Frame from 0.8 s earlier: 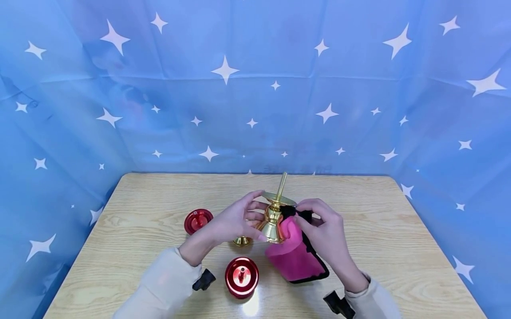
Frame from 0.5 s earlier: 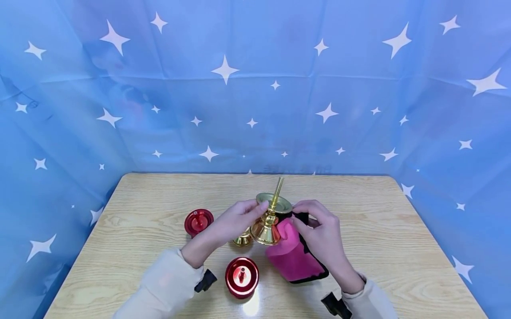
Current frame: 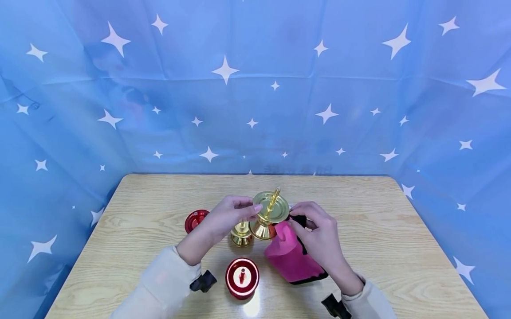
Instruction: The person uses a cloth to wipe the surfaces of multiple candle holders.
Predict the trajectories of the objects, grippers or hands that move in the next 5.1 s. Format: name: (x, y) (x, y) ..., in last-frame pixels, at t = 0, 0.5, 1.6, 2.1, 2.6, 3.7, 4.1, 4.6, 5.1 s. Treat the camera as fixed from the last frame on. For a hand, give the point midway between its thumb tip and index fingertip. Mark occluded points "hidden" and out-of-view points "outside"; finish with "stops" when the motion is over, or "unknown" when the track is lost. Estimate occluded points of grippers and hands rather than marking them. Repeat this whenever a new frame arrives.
gold candle holder: (268, 214) (245, 192) (242, 195) (244, 193) stops
red candle holder: (196, 222) (196, 222) (196, 222) (196, 222) (196, 222) (200, 227) (208, 208) (261, 208) (274, 216)
pink cloth with black trim: (295, 253) (303, 252) (313, 260) (313, 260) (313, 261) (314, 261) (321, 250) (308, 237) (300, 249)
left hand: (268, 209) (244, 189) (241, 194) (242, 193) (227, 179) (200, 217) (208, 199) (262, 195) (279, 205)
right hand: (296, 220) (319, 216) (336, 223) (337, 225) (337, 225) (340, 225) (338, 216) (326, 200) (306, 205)

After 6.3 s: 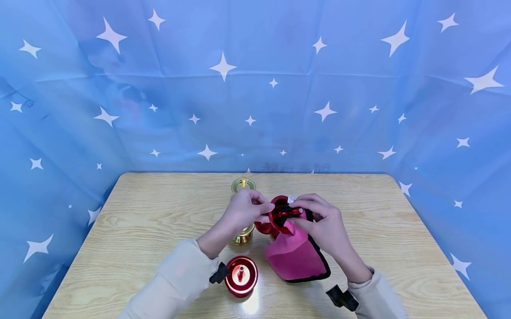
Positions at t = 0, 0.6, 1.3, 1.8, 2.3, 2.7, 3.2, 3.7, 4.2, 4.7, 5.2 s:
red candle holder: (276, 217) (274, 214) (271, 221) (271, 222) (275, 223) (278, 215) (274, 214) (275, 224) (276, 230) (275, 218) (276, 229)
pink cloth with black trim: (296, 251) (309, 236) (301, 248) (302, 248) (308, 239) (306, 235) (295, 246) (299, 247) (301, 252) (297, 248) (299, 251)
left hand: (279, 208) (275, 204) (279, 206) (278, 208) (278, 210) (276, 204) (274, 206) (276, 213) (280, 218) (273, 212) (278, 220)
right hand: (297, 213) (318, 205) (292, 217) (293, 221) (310, 215) (318, 207) (302, 222) stops

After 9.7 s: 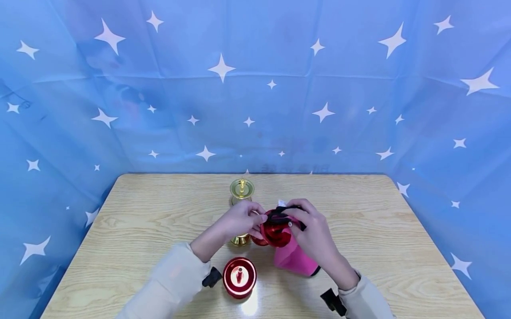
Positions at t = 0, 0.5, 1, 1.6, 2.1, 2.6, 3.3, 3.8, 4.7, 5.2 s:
red candle holder: (272, 230) (269, 214) (266, 201) (274, 210) (274, 203) (275, 204) (279, 201) (278, 205) (279, 206) (275, 208)
pink cloth with black trim: (295, 253) (293, 250) (298, 240) (292, 250) (287, 248) (287, 248) (286, 249) (289, 244) stops
left hand: (273, 220) (269, 208) (262, 192) (274, 194) (280, 201) (280, 209) (279, 208) (279, 211) stops
right hand: (295, 218) (297, 217) (310, 212) (301, 214) (301, 207) (304, 206) (304, 207) (303, 211) stops

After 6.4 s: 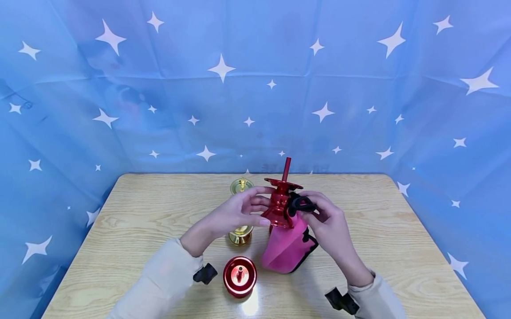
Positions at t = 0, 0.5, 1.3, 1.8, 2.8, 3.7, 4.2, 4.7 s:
red candle holder: (280, 201) (277, 205) (278, 209) (279, 211) (272, 205) (209, 200) (197, 225) (198, 230)
pink cloth with black trim: (289, 242) (288, 242) (293, 242) (293, 246) (293, 244) (324, 235) (324, 238) (343, 223)
left hand: (279, 206) (284, 211) (284, 215) (278, 206) (268, 187) (204, 189) (192, 215) (193, 221)
right hand: (304, 207) (301, 210) (304, 211) (306, 211) (304, 211) (346, 205) (349, 209) (365, 196)

